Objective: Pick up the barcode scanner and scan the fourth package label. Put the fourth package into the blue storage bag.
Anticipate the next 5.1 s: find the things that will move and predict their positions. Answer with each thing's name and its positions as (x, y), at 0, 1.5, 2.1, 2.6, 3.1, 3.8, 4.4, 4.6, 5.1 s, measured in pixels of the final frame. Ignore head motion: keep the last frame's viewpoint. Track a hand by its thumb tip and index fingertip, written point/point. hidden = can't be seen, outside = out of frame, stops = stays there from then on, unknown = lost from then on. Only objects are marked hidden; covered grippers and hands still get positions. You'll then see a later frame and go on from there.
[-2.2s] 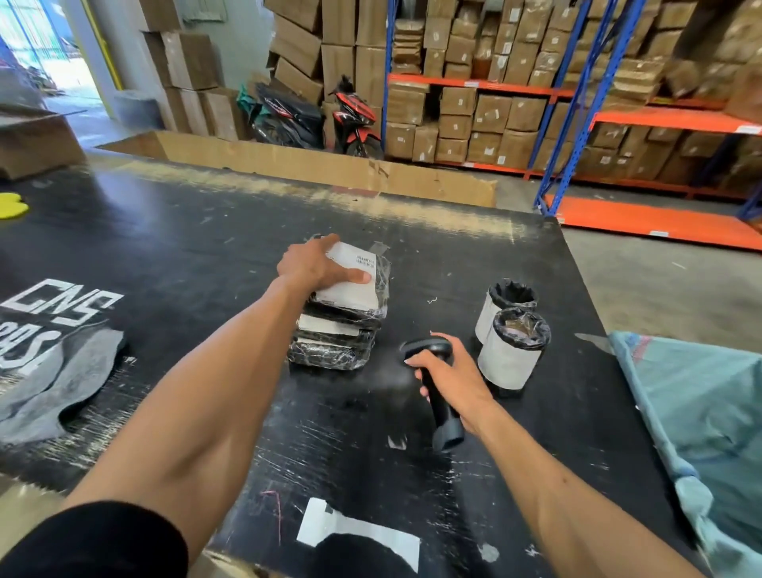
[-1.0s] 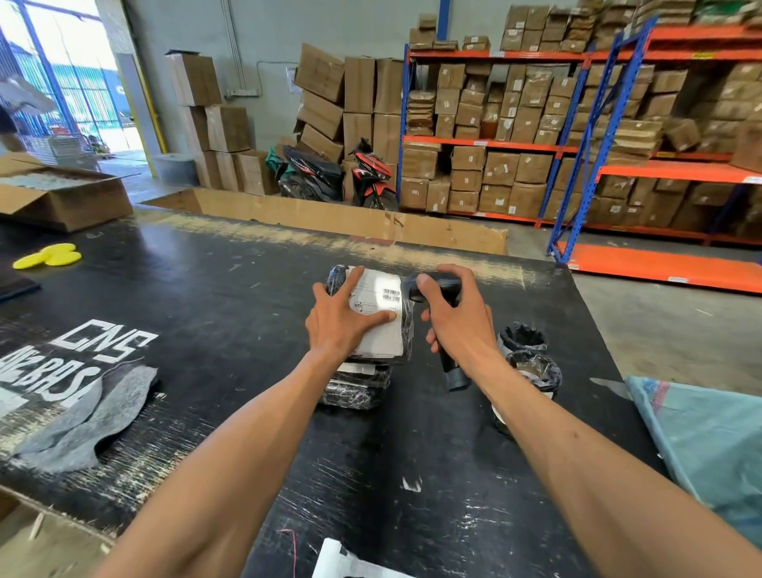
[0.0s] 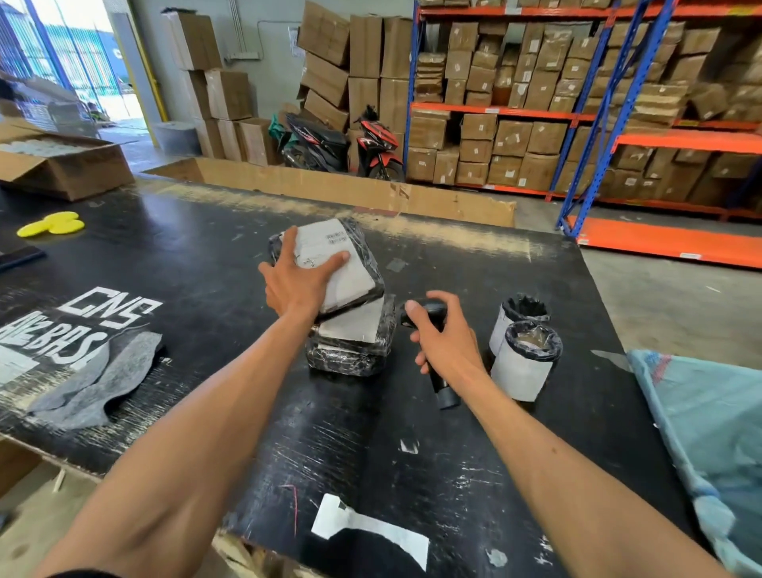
black handheld barcode scanner: (436, 350) hidden (408, 416) stops
flat black-wrapped package with white label: (327, 265) (651, 313) outside (679, 529) (666, 543) (663, 549) (717, 542) stops
left hand: (348, 249)/(295, 228) (596, 259)/(607, 252) (726, 403)/(686, 372) (691, 422)/(650, 379) (690, 424)/(651, 381) (685, 424)/(652, 380) (686, 422)/(654, 378) (704, 420)/(660, 386) (663, 358)/(626, 339)
right hand: (408, 302)/(423, 294) (611, 321)/(661, 277) outside (666, 524)/(676, 508) (653, 547)/(672, 509) (638, 547)/(634, 493) (696, 482)/(712, 462) (725, 471)/(743, 456) (691, 383)/(718, 375)

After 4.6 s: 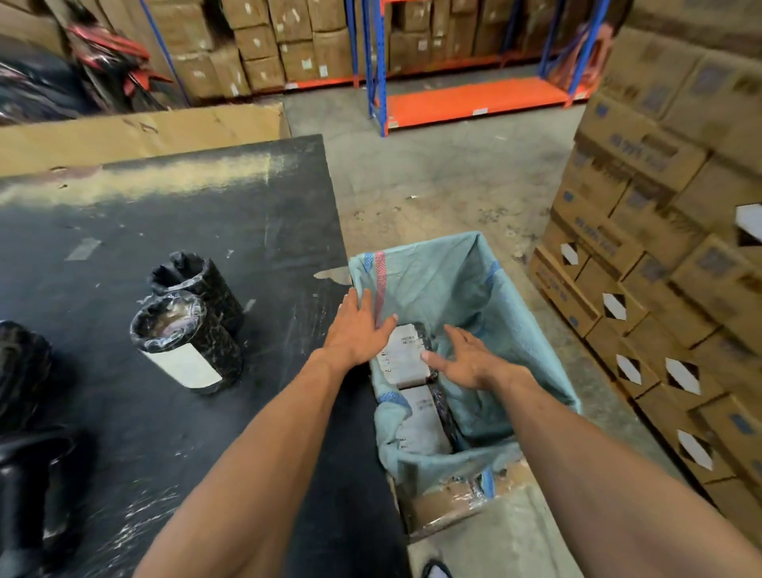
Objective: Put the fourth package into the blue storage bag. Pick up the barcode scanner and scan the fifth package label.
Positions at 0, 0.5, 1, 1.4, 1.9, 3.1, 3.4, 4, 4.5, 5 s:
black handheld barcode scanner: (24, 489) (24, 489) (24, 489) (24, 489) (48, 501) outside outside outside (5, 464) (46, 513)
flat black-wrapped package with white label: (19, 364) (19, 364) (19, 364) (19, 364) (46, 358) (15, 361) (31, 357) (34, 357) outside outside
left hand: (394, 315)/(366, 292) (310, 283)/(288, 269) (53, 277)/(38, 266) outside outside outside outside outside outside outside
right hand: (422, 352)/(447, 323) (340, 300)/(379, 273) (88, 293)/(144, 250) outside/(24, 369) outside/(54, 420) outside outside outside outside outside/(23, 443)

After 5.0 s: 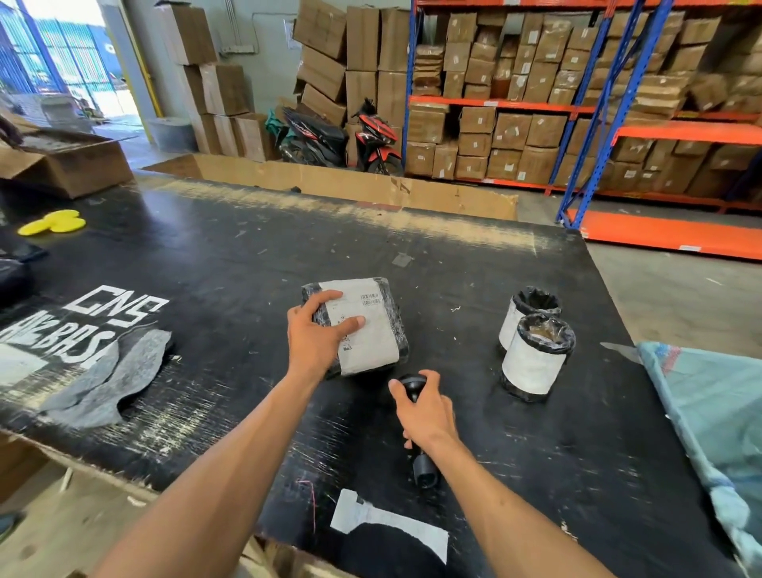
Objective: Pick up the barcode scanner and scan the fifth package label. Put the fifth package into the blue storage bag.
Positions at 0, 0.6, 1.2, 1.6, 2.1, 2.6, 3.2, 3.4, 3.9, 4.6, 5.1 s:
flat black-wrapped package with white label: (357, 325) (469, 297) outside outside (678, 440) (671, 440) (670, 437) (668, 439) (669, 442) (695, 446) (695, 446)
left hand: (365, 319)/(342, 296) (461, 294)/(441, 270) (733, 313)/(734, 305) (696, 394)/(664, 359) (686, 401)/(660, 376) (683, 401)/(662, 370) (679, 398)/(658, 368) (677, 398)/(659, 367) (681, 397)/(661, 366) (692, 393)/(662, 391) (665, 330)/(626, 319)
right hand: (394, 378)/(418, 373) (522, 284)/(537, 263) (758, 357)/outside outside (670, 439)/(681, 420) (651, 442)/(661, 423) (635, 448)/(634, 421) (633, 451)/(633, 423) (648, 449)/(641, 428) (750, 460)/(758, 449) (743, 383)/outside

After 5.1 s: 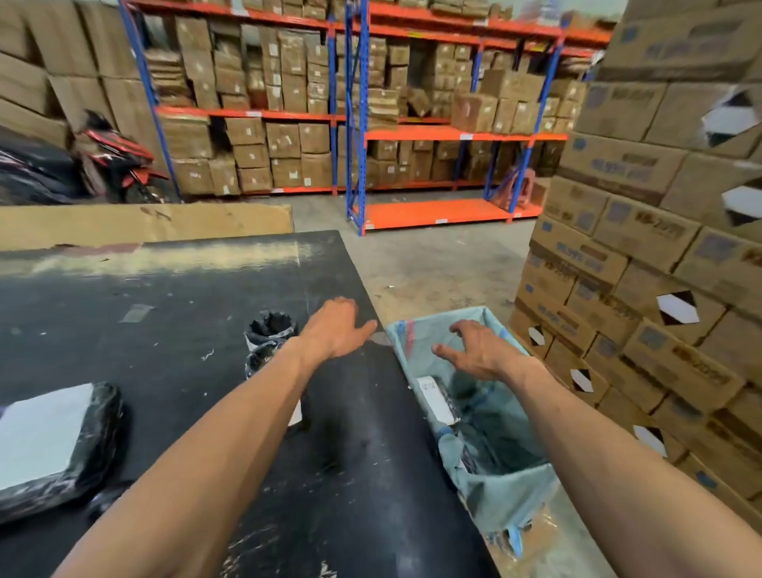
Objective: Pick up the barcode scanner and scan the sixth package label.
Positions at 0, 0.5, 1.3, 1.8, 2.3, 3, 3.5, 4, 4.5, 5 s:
black handheld barcode scanner: (107, 501) (107, 501) (107, 501) (146, 519) (136, 446) (111, 432) (112, 432) (161, 480) (229, 527) (227, 516)
flat black-wrapped package with white label: (50, 447) (50, 447) (50, 447) (82, 440) (62, 455) (48, 438) (46, 438) (35, 437) (93, 434) (108, 397)
left hand: (373, 321)/(350, 318) (187, 324)/(160, 320) (74, 430)/(32, 413) (64, 438)/(8, 416) (54, 455)/(21, 436) (47, 441)/(3, 402) (50, 440)/(6, 401) (42, 429)/outside (99, 424)/(60, 395) (113, 397)/(74, 364)
right hand: (433, 346)/(452, 327) (273, 333)/(303, 309) (66, 530)/(131, 462) (91, 488)/(115, 479) (81, 407)/(111, 390) (40, 382)/(84, 366) (48, 377)/(91, 360) (99, 435)/(143, 406) (181, 477)/(221, 454) (208, 390)/(231, 363)

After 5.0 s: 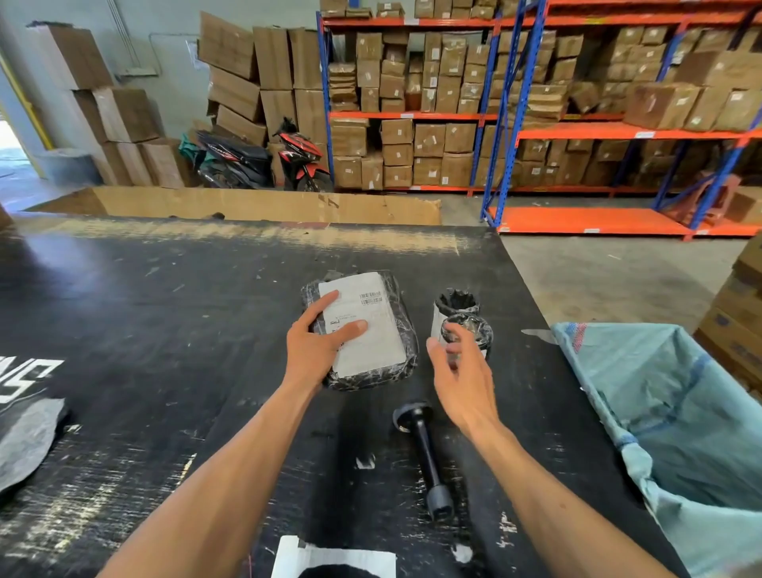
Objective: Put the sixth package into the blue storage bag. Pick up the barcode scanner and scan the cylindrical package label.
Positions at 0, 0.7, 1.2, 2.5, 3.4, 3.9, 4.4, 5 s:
flat black-wrapped package with white label: (360, 328) (634, 323) (691, 442) (626, 485) (642, 475) (642, 475) hidden hidden
left hand: (366, 328)/(343, 298) (597, 280)/(592, 268) (621, 386)/(583, 358) (614, 391)/(577, 358) (612, 391)/(579, 357) (610, 389)/(583, 378) (519, 361)/(523, 340) (457, 355)/(476, 344)
right hand: (432, 338)/(442, 322) (620, 331)/(639, 288) (680, 445)/(675, 407) (585, 451)/(586, 426) (620, 439)/(623, 419) (660, 428)/(675, 422) (547, 386)/(562, 376) (405, 442)/(422, 395)

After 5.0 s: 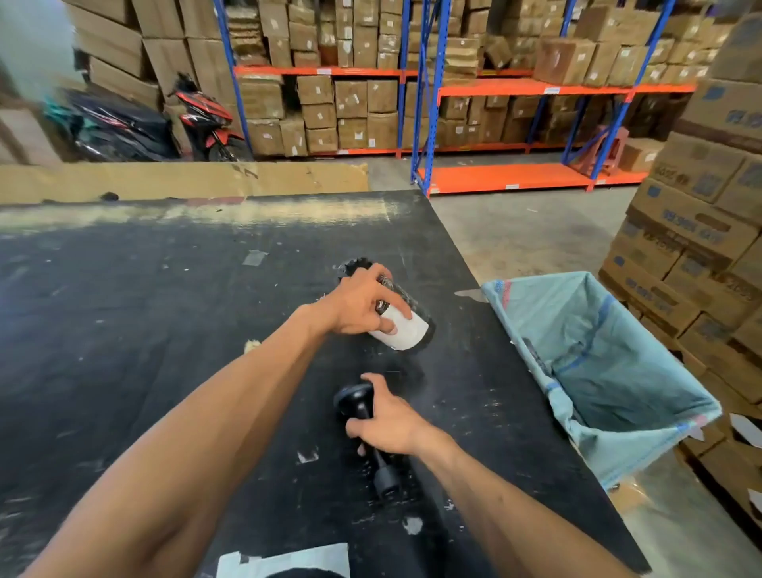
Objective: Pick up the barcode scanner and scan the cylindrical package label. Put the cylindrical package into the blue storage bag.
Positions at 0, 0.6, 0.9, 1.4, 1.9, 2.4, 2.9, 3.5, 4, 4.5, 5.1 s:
black handheld barcode scanner: (369, 439) (447, 368) (462, 358) (449, 334) (436, 323) (431, 321) (429, 323) (433, 338) (429, 408) (440, 431) (440, 431)
black-wrapped cylindrical package with white label: (393, 317) (386, 299) (391, 290) (387, 275) (381, 266) (380, 269) (379, 270) (381, 271) (384, 288) (408, 282) (557, 270)
left hand: (393, 330)/(411, 317) (386, 309)/(382, 275) (384, 298)/(387, 273) (382, 303)/(381, 260) (386, 297)/(367, 247) (380, 300)/(369, 253) (380, 301)/(368, 254) (379, 309)/(371, 258) (378, 326)/(374, 276) (407, 318)/(397, 264) (533, 319)/(537, 275)
right hand: (348, 428)/(362, 375) (431, 355)/(433, 324) (446, 342)/(449, 309) (422, 307)/(437, 277) (406, 290)/(425, 259) (395, 283)/(415, 257) (394, 285)/(414, 259) (401, 298)/(418, 275) (397, 365)/(422, 358) (433, 322)/(457, 310) (560, 266)/(590, 256)

